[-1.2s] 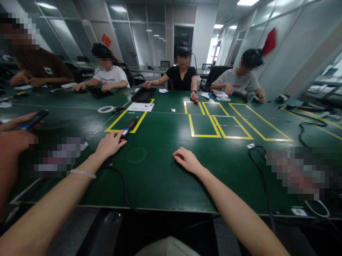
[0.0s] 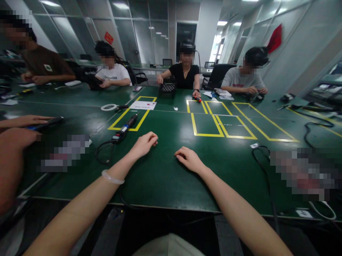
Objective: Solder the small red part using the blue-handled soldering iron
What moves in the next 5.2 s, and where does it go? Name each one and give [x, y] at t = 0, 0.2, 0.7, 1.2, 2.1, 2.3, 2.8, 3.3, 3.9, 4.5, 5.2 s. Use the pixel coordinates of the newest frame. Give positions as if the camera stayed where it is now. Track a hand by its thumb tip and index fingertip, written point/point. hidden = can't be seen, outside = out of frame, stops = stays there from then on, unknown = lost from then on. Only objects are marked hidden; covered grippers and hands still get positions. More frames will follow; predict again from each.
blue and black corded tool (soldering iron): [126, 128] [126, 128] [126, 128] [126, 128] [126, 128] [127, 129] [133, 131] [173, 141] [179, 143] [179, 142] [171, 138]
left hand: [157, 138]/[158, 140] [174, 147]/[177, 143] [174, 150]/[179, 146] [176, 154]/[176, 152] [139, 137]/[136, 128] unknown
right hand: [178, 157]/[175, 157] [178, 157]/[175, 149] [175, 156]/[174, 156] [178, 151]/[177, 152] [180, 155]/[180, 153] [180, 155]/[180, 154] [178, 156]/[179, 155] [179, 156]/[179, 154] [179, 157]/[178, 156] [180, 153]/[179, 156] [183, 152]/[181, 152]

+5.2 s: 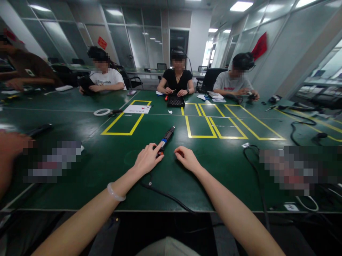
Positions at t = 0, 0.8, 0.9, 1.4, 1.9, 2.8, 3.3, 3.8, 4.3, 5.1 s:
blue and black corded tool (soldering iron): [164, 141] [121, 130] [121, 130] [119, 131] [125, 131] stops
left hand: [162, 155]/[163, 142] [118, 143]/[118, 134] [119, 143]/[118, 135] [117, 140]/[114, 141] [151, 141]/[151, 143] [174, 156]/[174, 151] [172, 154]/[172, 152] [171, 152]/[170, 157] [171, 153]/[170, 157] [132, 142]/[127, 130]

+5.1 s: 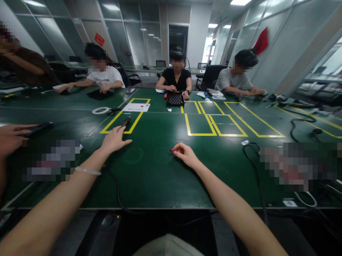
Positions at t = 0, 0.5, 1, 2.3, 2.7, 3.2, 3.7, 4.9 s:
blue and black corded tool (soldering iron): [125, 124] [125, 131] [158, 138] [173, 138] [143, 133] [120, 128] [118, 128] [116, 129]
left hand: [132, 140]/[126, 129] [125, 144]/[122, 134] [156, 153]/[155, 139] [168, 153]/[167, 142] [139, 144]/[137, 135] [118, 137]/[113, 129] [116, 135]/[110, 136] [167, 153]/[168, 155]

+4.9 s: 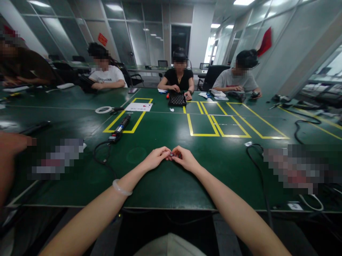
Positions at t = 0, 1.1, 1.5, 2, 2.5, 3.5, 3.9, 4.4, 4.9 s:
left hand: [170, 153]/[171, 155] [171, 154]/[171, 155] [171, 157]/[172, 154] [171, 155]/[172, 156] [171, 155]/[172, 156] [170, 155]/[172, 156] [145, 140]/[146, 140] [121, 137]/[113, 130] [126, 139]/[120, 132]

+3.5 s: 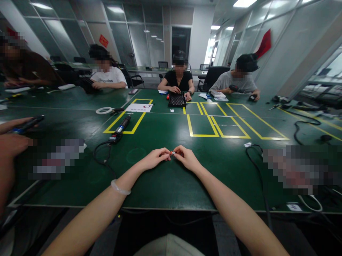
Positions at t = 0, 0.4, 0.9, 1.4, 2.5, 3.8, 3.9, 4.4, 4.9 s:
blue and black corded tool (soldering iron): [120, 129] [120, 129] [121, 128] [123, 129] [171, 143] stops
left hand: [169, 155]/[171, 156] [144, 141]/[146, 140] [120, 138]/[113, 131] [125, 140]/[120, 133] [169, 160]/[169, 147] [170, 158]/[168, 147] [170, 158]/[168, 147] [169, 160]/[168, 145] [169, 160]/[168, 145]

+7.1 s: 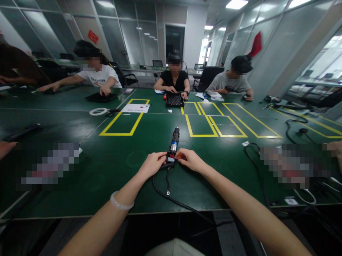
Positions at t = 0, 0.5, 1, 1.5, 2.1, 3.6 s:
blue and black corded tool (soldering iron): [173, 146] [176, 145] [173, 148] [174, 144] [212, 136] [236, 134]
left hand: [165, 157]/[169, 153] [172, 159]/[175, 154] [172, 168]/[176, 157] [174, 165]/[176, 157] stops
right hand: [180, 161]/[177, 159] [177, 161]/[182, 159] [176, 163]/[180, 151] [180, 157]/[182, 145] [216, 148]/[218, 140] unknown

